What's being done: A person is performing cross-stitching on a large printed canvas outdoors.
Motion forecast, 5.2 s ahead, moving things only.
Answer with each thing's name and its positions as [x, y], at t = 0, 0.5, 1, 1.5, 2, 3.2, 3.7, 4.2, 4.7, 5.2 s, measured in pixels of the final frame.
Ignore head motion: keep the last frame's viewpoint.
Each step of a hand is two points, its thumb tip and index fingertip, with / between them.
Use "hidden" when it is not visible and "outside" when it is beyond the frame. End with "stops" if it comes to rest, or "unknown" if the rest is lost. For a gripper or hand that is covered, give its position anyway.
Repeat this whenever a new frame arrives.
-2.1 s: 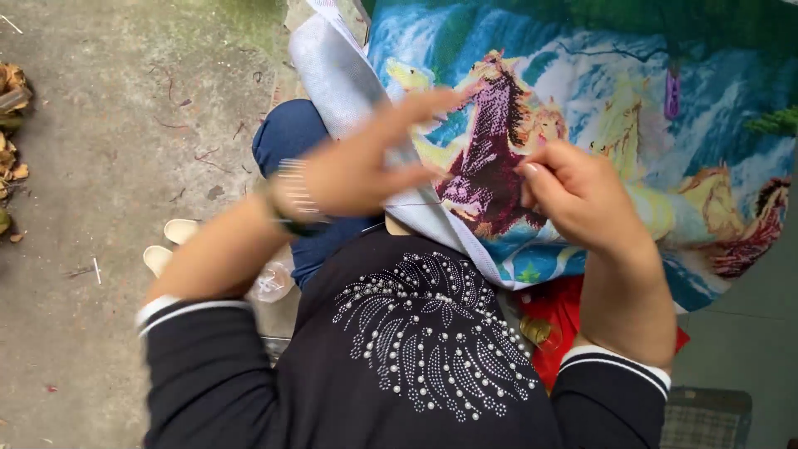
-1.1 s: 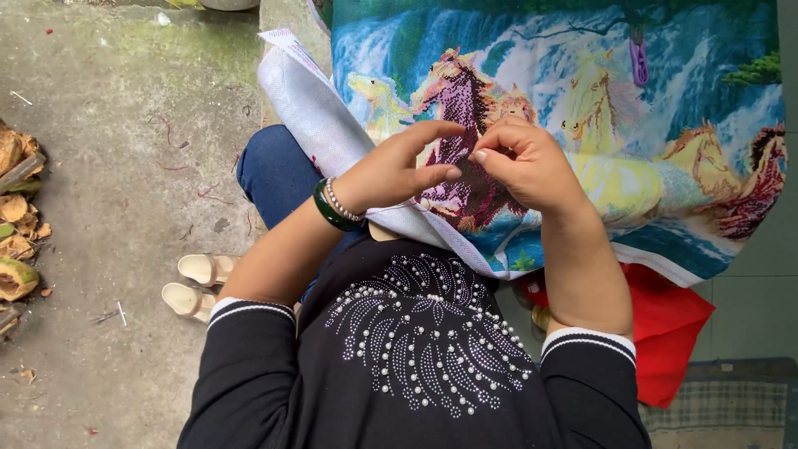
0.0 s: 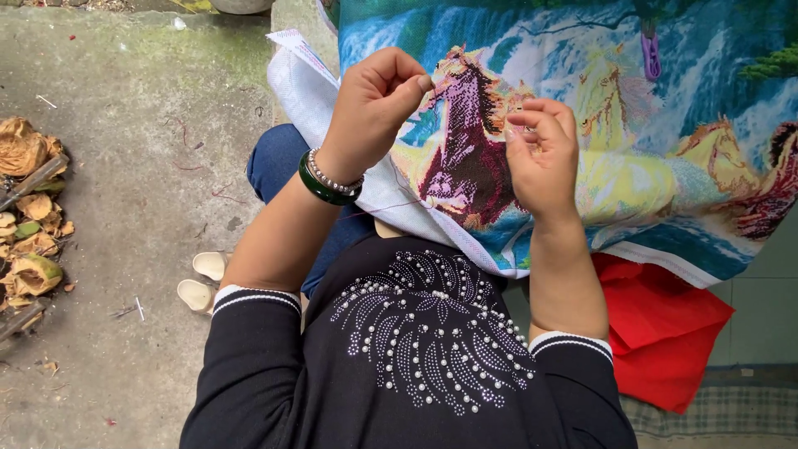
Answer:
dark red embroidery thread with needle: [464, 102] [449, 96] [433, 93] [424, 103] [414, 102] [290, 192] [466, 207] [480, 131] [457, 125] [455, 140]
left hand: [426, 83]/[424, 88] [430, 71]/[432, 77] [403, 61]/[408, 59] [383, 50]/[394, 54] [397, 58]/[406, 64] [96, 154]/[94, 159] [440, 210]/[447, 212] [467, 173]/[471, 168] [445, 143]/[449, 115] [447, 139]/[458, 135]
right hand: [509, 134]/[507, 120] [458, 133]/[451, 119] [439, 129]/[441, 128] [463, 143]/[459, 139] [441, 152]/[436, 142] [571, 233]/[571, 238] [528, 209]/[530, 208] [480, 103]/[485, 105] [474, 119]/[477, 122] [460, 150]/[468, 152]

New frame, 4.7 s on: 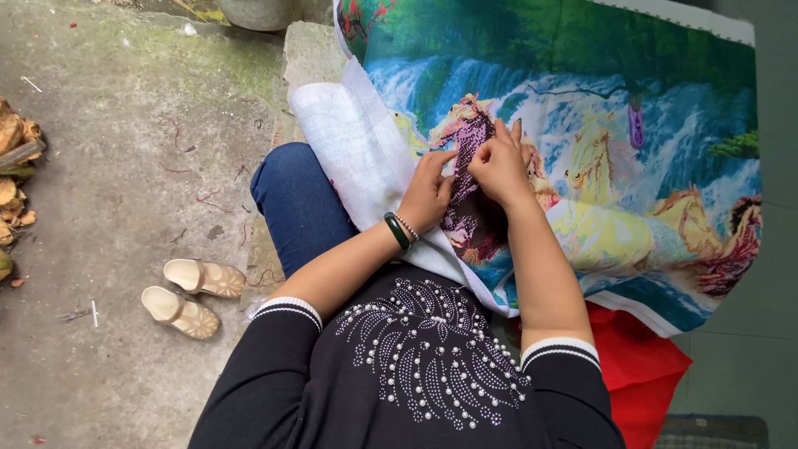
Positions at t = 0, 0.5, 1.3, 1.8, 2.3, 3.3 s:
dark red embroidery thread with needle: [464, 162] [460, 176] [449, 170] [464, 173] [469, 201] [478, 184]
left hand: [453, 177]/[459, 153] [455, 174]/[465, 171] [445, 170]/[450, 157] [445, 171]/[452, 161] [450, 178]/[455, 177] [451, 185]/[453, 183]
right hand: [479, 159]/[481, 161] [463, 185]/[469, 188] [446, 192]/[446, 184] [480, 178]/[476, 179] [482, 214]/[479, 212] [497, 194]/[496, 192]

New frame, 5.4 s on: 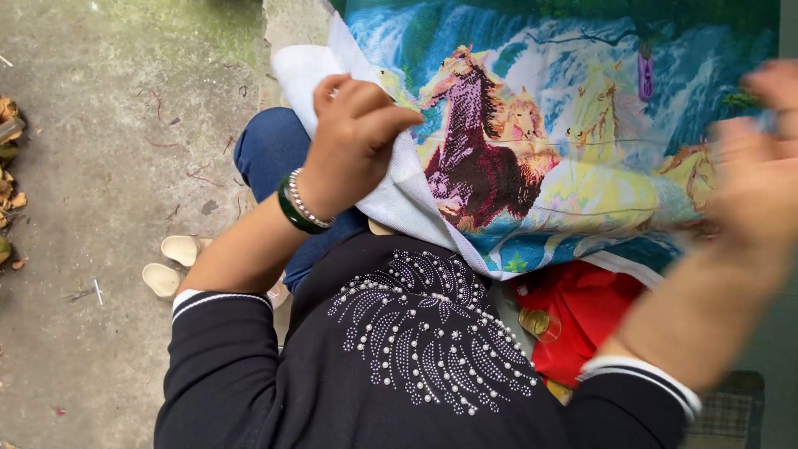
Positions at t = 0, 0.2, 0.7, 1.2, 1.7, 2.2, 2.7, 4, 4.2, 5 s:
dark red embroidery thread with needle: [549, 142] [479, 146] [440, 147] [444, 151] [445, 163] [465, 187] [471, 200] [477, 203] stops
left hand: [399, 124]/[420, 123] [437, 137]/[447, 141] [432, 144]/[446, 130] [438, 153]/[439, 154] [442, 166]/[444, 167] [454, 195]/[460, 190] [456, 194]/[466, 208] [469, 208]/[476, 216] stops
right hand: [727, 124]/[749, 74] [440, 175]/[456, 107] [447, 149]/[442, 144] [447, 158]/[446, 151] [448, 165]/[449, 163] [483, 180]/[481, 186] [490, 199]/[485, 205] [496, 206]/[492, 211] stops

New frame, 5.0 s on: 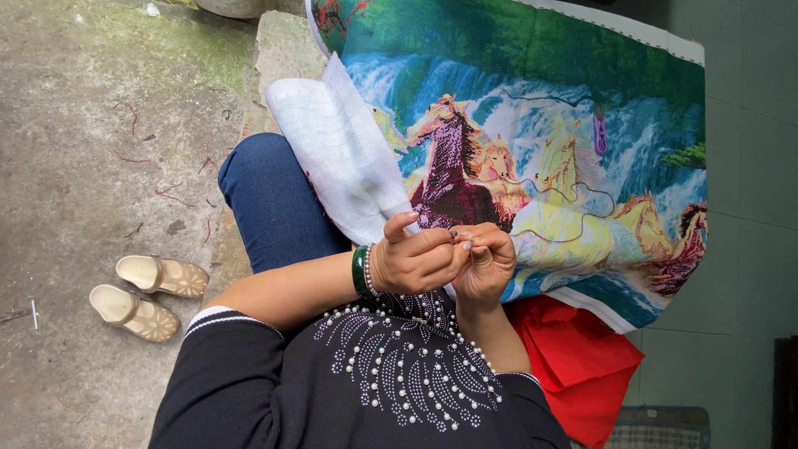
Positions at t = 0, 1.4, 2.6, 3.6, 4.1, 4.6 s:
dark red embroidery thread with needle: [464, 239] [458, 227] [458, 217] [518, 144] [515, 113] [510, 57]
left hand: [458, 243]/[466, 250] [453, 224]/[459, 236] [456, 212]/[450, 225] [303, 66]/[304, 75] unknown
right hand: [480, 244]/[474, 247] [475, 241]/[469, 235] [469, 227]/[465, 217] unknown

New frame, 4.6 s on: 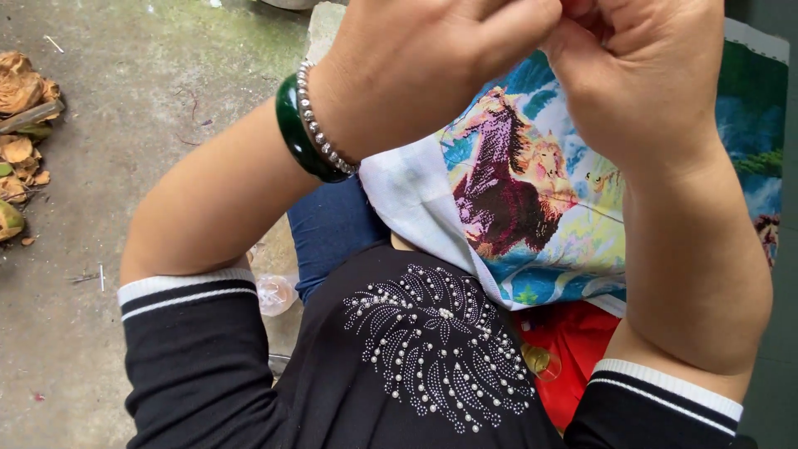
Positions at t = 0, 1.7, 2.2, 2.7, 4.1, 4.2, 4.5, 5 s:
dark red embroidery thread with needle: [571, 31] [441, 62] [466, 103] [567, 182] [442, 187] [445, 187] [467, 194] [458, 203]
left hand: [522, 19]/[532, 8] [263, 32]/[265, 44] [240, 33]/[243, 41] [367, 89]/[377, 104] [422, 142]/[435, 135] [435, 151]/[445, 146] [457, 193]/[453, 199] [452, 212]/[443, 210]

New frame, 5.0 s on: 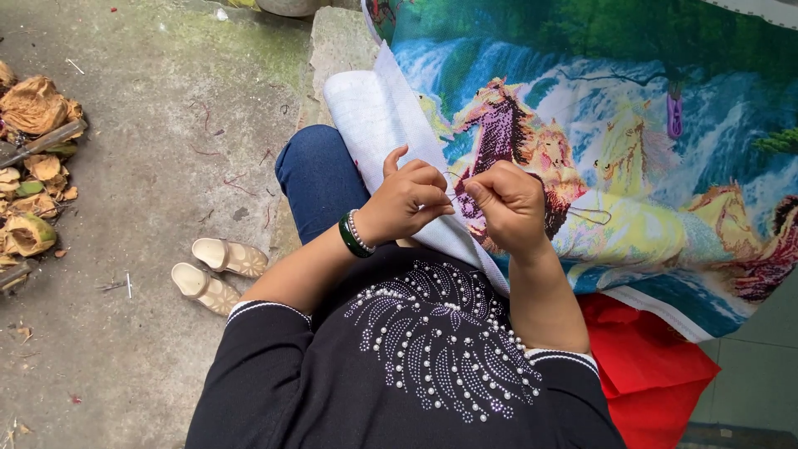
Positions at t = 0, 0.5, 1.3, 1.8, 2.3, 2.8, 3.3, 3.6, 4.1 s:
dark red embroidery thread with needle: [459, 197] [456, 197] [541, 187] [487, 185] [482, 197] [427, 191] [450, 199] [454, 201] [447, 205]
left hand: [454, 206]/[445, 205] [449, 212]/[441, 209] outside/[498, 447] [456, 198]/[472, 183] [451, 218]/[454, 216] [415, 160]/[424, 156] [445, 190]/[431, 192] [447, 206]/[426, 203] [441, 208]/[419, 217]
right hand: [468, 181]/[463, 190] [473, 182]/[469, 189] [558, 165]/[550, 172] [507, 181]/[504, 185] [506, 169]/[499, 174] [431, 219]/[431, 229] [460, 204]/[456, 211] [470, 193]/[467, 202] [461, 201]/[462, 212]

